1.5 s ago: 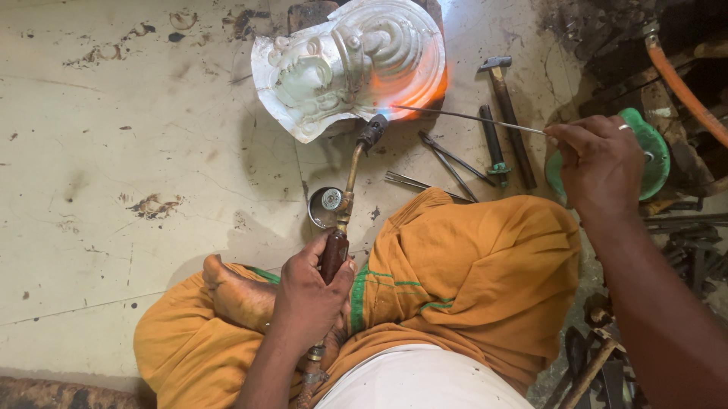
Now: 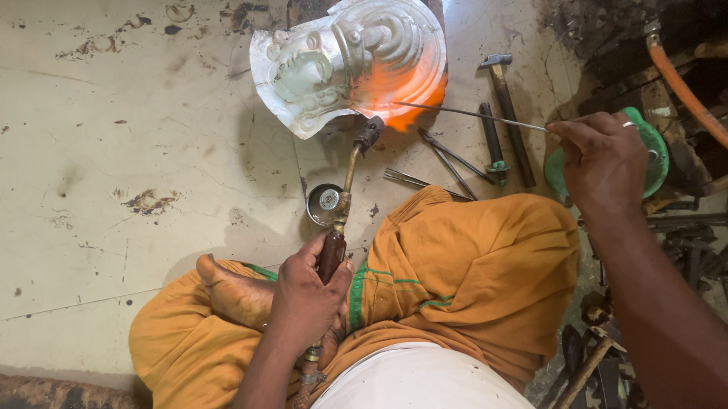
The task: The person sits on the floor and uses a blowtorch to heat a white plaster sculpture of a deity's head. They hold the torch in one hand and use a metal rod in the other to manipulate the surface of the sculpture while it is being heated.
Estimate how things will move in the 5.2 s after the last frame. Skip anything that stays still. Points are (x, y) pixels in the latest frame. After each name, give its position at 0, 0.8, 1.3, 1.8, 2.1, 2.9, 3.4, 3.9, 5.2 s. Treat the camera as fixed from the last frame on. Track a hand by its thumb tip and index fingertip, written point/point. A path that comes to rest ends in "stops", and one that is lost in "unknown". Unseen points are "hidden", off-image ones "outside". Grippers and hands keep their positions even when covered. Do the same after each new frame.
brass blowtorch with brown handle: (342, 209) (344, 210) (342, 209) (339, 204) (343, 211) (345, 210) (344, 210) (328, 209) (284, 213)
long thin metal rod: (483, 116) (484, 118) (485, 118) (485, 120) (486, 121) (487, 121) (487, 123) (487, 123) (528, 129)
left hand: (349, 265)/(342, 238) (351, 264)/(342, 238) (350, 264)/(343, 234) (349, 261)/(345, 238) (352, 264)/(347, 241) (353, 264)/(345, 236) (352, 263)/(347, 242) (342, 264)/(338, 239) (300, 279)/(290, 241)
right hand: (571, 140)/(558, 133) (569, 139)/(558, 133) (567, 139)/(556, 132) (572, 142)/(561, 139) (569, 142)/(561, 139) (572, 142)/(559, 140) (571, 145)/(559, 141) (571, 143)/(560, 142) (579, 178)/(584, 173)

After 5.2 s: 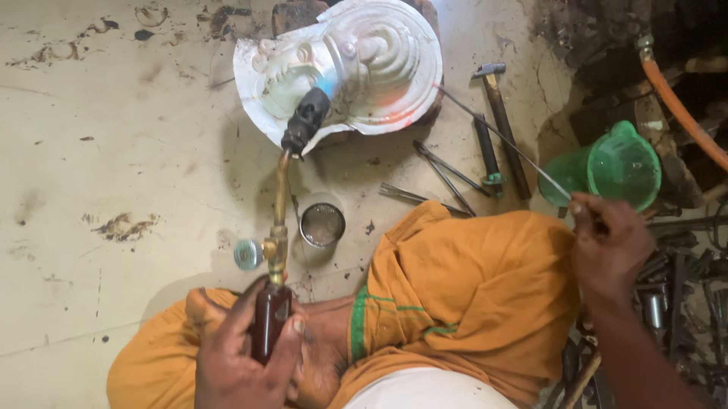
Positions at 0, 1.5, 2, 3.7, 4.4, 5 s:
brass blowtorch with brown handle: (276, 252) (292, 279) (302, 275) hidden (180, 270) (185, 268)
long thin metal rod: (518, 150) (407, 222) (388, 227) stops
dark metal tongs: (445, 174) (445, 174) (445, 174) (452, 175) (261, 183) (270, 150)
left hand: (297, 324)/(283, 282) (245, 277)/(229, 253) (311, 311)/(303, 282) unknown
right hand: (572, 204)/(577, 199) (432, 299)/(418, 258) (286, 315)/(260, 286) (454, 186)/(456, 185) (270, 186)/(267, 185) (266, 153)/(279, 137)

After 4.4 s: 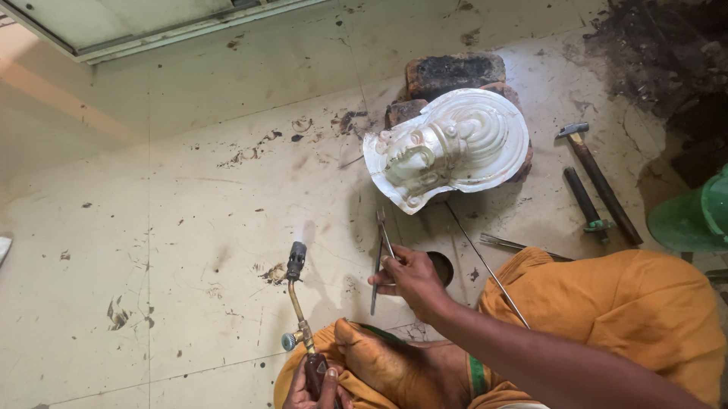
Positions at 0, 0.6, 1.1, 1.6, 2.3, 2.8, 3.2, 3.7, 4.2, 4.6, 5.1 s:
white deity head sculpture: (446, 148) (446, 148) (453, 145) (488, 162) (492, 160) (497, 158) (463, 128) (450, 161) (441, 156) (436, 153) (436, 153)
dark metal tongs: (382, 256) (384, 228) (401, 219) (475, 260) (456, 250) (510, 256) (540, 225) (550, 206) (549, 180) (562, 187) (558, 216)
right hand: (385, 257)/(380, 257) (378, 231)/(386, 216) (397, 227)/(397, 225) (472, 271)/(466, 280) (445, 250)/(441, 255) (503, 271)/(496, 262) (545, 249)/(529, 215) (584, 228)/(547, 194) (581, 181)/(551, 168) (575, 193)/(566, 182) (583, 220)/(573, 209)

